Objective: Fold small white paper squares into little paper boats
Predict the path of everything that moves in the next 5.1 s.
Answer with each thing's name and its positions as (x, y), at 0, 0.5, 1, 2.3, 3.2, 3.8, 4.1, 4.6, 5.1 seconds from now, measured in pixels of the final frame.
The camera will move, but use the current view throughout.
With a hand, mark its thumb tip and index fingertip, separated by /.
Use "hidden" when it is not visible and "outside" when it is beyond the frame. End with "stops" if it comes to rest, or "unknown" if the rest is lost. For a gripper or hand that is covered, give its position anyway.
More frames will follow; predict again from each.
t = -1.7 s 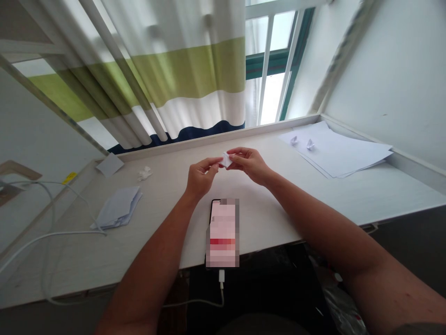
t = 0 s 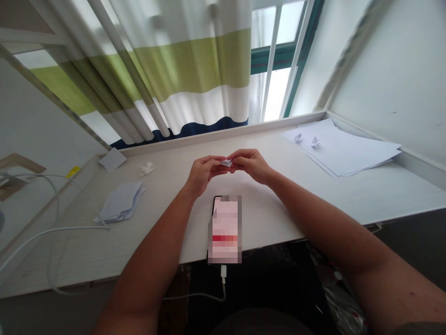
left hand: (226, 159)/(226, 159) (233, 163)/(227, 158) (230, 164)/(227, 165) (233, 166)/(230, 169) (232, 161)/(228, 166) (238, 166)/(234, 167) (233, 159)/(229, 163) (226, 154)/(219, 157) (228, 157)/(223, 156)
right hand: (229, 161)/(228, 160) (227, 161)/(228, 161) (225, 163)/(228, 162) (226, 159)/(230, 168) (233, 150)/(227, 157) (227, 157)/(231, 165) stops

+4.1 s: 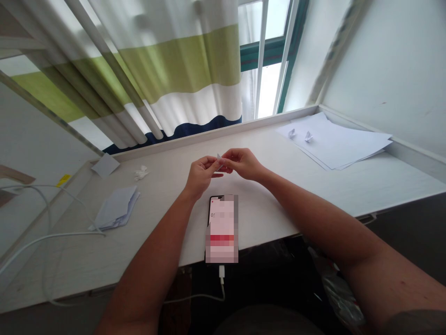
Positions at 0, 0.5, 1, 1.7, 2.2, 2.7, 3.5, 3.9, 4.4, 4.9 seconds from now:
small folded white paper boat: (220, 159) (215, 156) (216, 155) (222, 158) (221, 158) (225, 190) (221, 165) (220, 163) stops
left hand: (225, 159)/(223, 163) (219, 154)/(212, 157) (221, 157)/(216, 156) (227, 162)/(222, 156) (224, 160)/(218, 154) (216, 161)/(217, 155) (222, 163)/(223, 165) (223, 161)/(224, 164) (223, 164)/(223, 158) (224, 161)/(219, 159)
right hand: (217, 161)/(221, 164) (217, 160)/(216, 155) (217, 158)/(218, 157) (217, 157)/(220, 160) (219, 156)/(221, 159) (227, 161)/(221, 162) (221, 170)/(224, 164) (217, 165)/(224, 162) (217, 164)/(221, 163) (218, 160)/(222, 160)

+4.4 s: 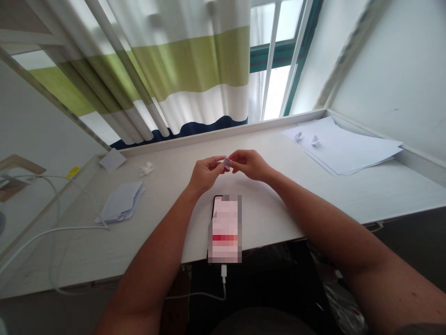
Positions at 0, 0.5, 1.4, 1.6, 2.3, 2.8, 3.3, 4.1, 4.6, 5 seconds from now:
left hand: (230, 164)/(229, 158) (231, 161)/(225, 159) (231, 158)/(227, 162) (225, 154)/(223, 158) (229, 156)/(221, 159) (227, 155)/(223, 156) (229, 158)/(224, 154) (229, 159)/(227, 162) (227, 155)/(231, 160) (226, 161)/(228, 162)
right hand: (224, 164)/(227, 163) (225, 159)/(229, 160) (225, 158)/(230, 164) (226, 153)/(231, 160) (232, 146)/(234, 153) (226, 157)/(230, 154) (227, 158)/(234, 156) (228, 155)/(230, 165) (228, 153)/(230, 161) (224, 162)/(226, 163)

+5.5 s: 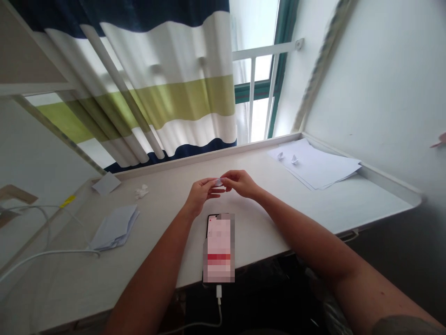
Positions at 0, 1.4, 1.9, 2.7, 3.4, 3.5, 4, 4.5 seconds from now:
small folded white paper boat: (219, 181) hidden hidden hidden (315, 170) stops
small white paper square: hidden hidden (122, 229) (101, 225) (176, 173) (197, 167) (216, 173) (221, 175)
left hand: (221, 179)/(223, 181) (251, 166)/(244, 168) (118, 236)/(117, 225) (100, 231)/(101, 218) (172, 175)/(172, 178) (194, 168)/(193, 172) (215, 175)/(210, 179) (218, 175)/(213, 179)
right hand: (219, 181)/(220, 182) (287, 158)/(287, 155) (132, 232)/(120, 224) (108, 223)/(107, 223) (173, 167)/(184, 172) (197, 165)/(205, 168) (226, 169)/(231, 175) (226, 170)/(234, 179)

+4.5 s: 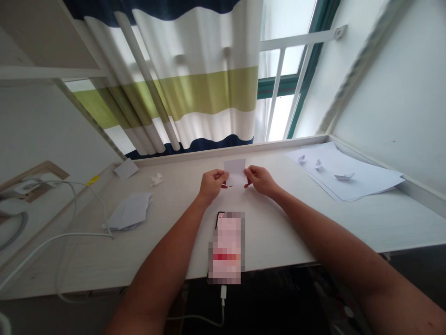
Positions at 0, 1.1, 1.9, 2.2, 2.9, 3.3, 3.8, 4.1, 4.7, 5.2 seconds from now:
small white paper square: (235, 172) (237, 180) (237, 180) (239, 182) (237, 179) (235, 177) (238, 183) stops
left hand: (232, 172)/(226, 176) (230, 174)/(231, 177) (240, 180)/(237, 184) (242, 181)/(237, 189) (239, 176)/(234, 185) (240, 177)/(235, 182) (234, 179)/(237, 181) (238, 185)/(239, 179) (243, 183)/(236, 189) (244, 185)/(237, 189)
right hand: (240, 167)/(248, 178) (243, 173)/(241, 177) (238, 180)/(242, 183) (240, 174)/(241, 180) (237, 178)/(244, 189) (237, 178)/(242, 188) (241, 177)/(242, 179) (238, 180)/(237, 182) (235, 182)/(240, 186) (236, 178)/(244, 188)

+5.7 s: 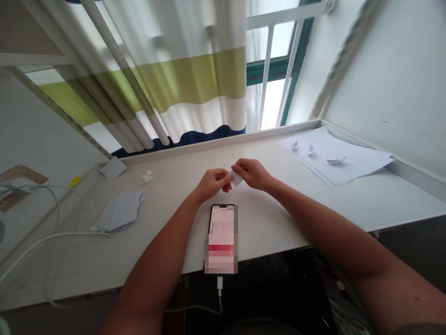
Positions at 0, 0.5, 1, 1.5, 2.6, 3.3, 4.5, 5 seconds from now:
small white paper square: (236, 177) (230, 171) (226, 171) (228, 170) (228, 172) (228, 170) (230, 171) (232, 172)
left hand: (238, 178)/(233, 183) (235, 171)/(229, 178) (229, 169)/(226, 176) (229, 170)/(228, 176) (232, 177)/(229, 176) (228, 166)/(229, 173) (234, 171)/(226, 171) (237, 173)/(232, 171)
right hand: (229, 166)/(237, 174) (228, 167)/(227, 164) (228, 177)/(223, 170) (228, 178)/(225, 172) (231, 171)/(230, 170) (230, 176)/(225, 168) (229, 170)/(232, 169) (229, 170)/(233, 170)

